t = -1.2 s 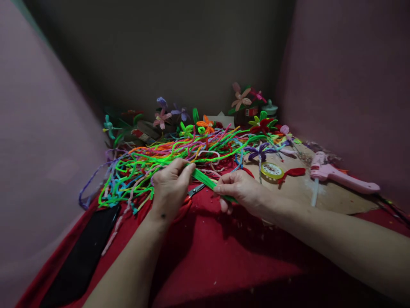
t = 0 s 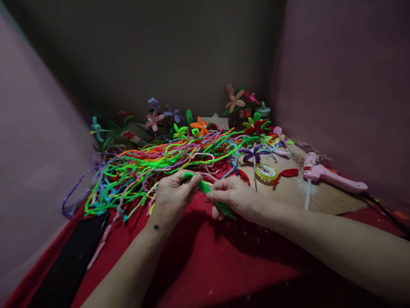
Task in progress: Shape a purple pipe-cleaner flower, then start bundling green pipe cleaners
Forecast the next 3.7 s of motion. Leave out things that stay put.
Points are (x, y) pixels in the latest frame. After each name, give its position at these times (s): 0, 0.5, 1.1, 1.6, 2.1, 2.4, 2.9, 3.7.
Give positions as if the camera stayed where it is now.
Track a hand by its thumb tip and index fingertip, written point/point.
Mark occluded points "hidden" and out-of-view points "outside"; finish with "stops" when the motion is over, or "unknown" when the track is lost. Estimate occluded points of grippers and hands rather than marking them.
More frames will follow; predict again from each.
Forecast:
green pipe-cleaner leaf bundle: (206, 189) (207, 188) (205, 187) (199, 180) (231, 141) (239, 156) (242, 168) (244, 171)
left hand: (203, 176)/(202, 182) (206, 180)/(204, 187) (209, 180)/(202, 191) (188, 167)/(186, 174) (186, 169)/(187, 176) (192, 174)/(194, 177) (193, 178)/(198, 183) (181, 164)/(183, 156)
right hand: (206, 198)/(212, 204) (208, 198)/(212, 205) (207, 200)/(209, 207) (211, 198)/(212, 206) (245, 152)/(248, 163) (251, 161)/(254, 167) (245, 162)/(251, 170) (195, 139)/(189, 142)

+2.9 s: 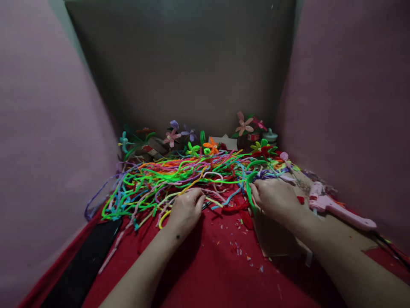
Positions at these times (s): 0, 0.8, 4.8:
orange pipe-cleaner flower with green leaf: (211, 145) (207, 145) (188, 125)
left hand: (204, 196)/(207, 201) (192, 179)/(193, 172) unknown
right hand: (252, 185)/(258, 194) (207, 158)/(201, 160) (190, 136)/(187, 138)

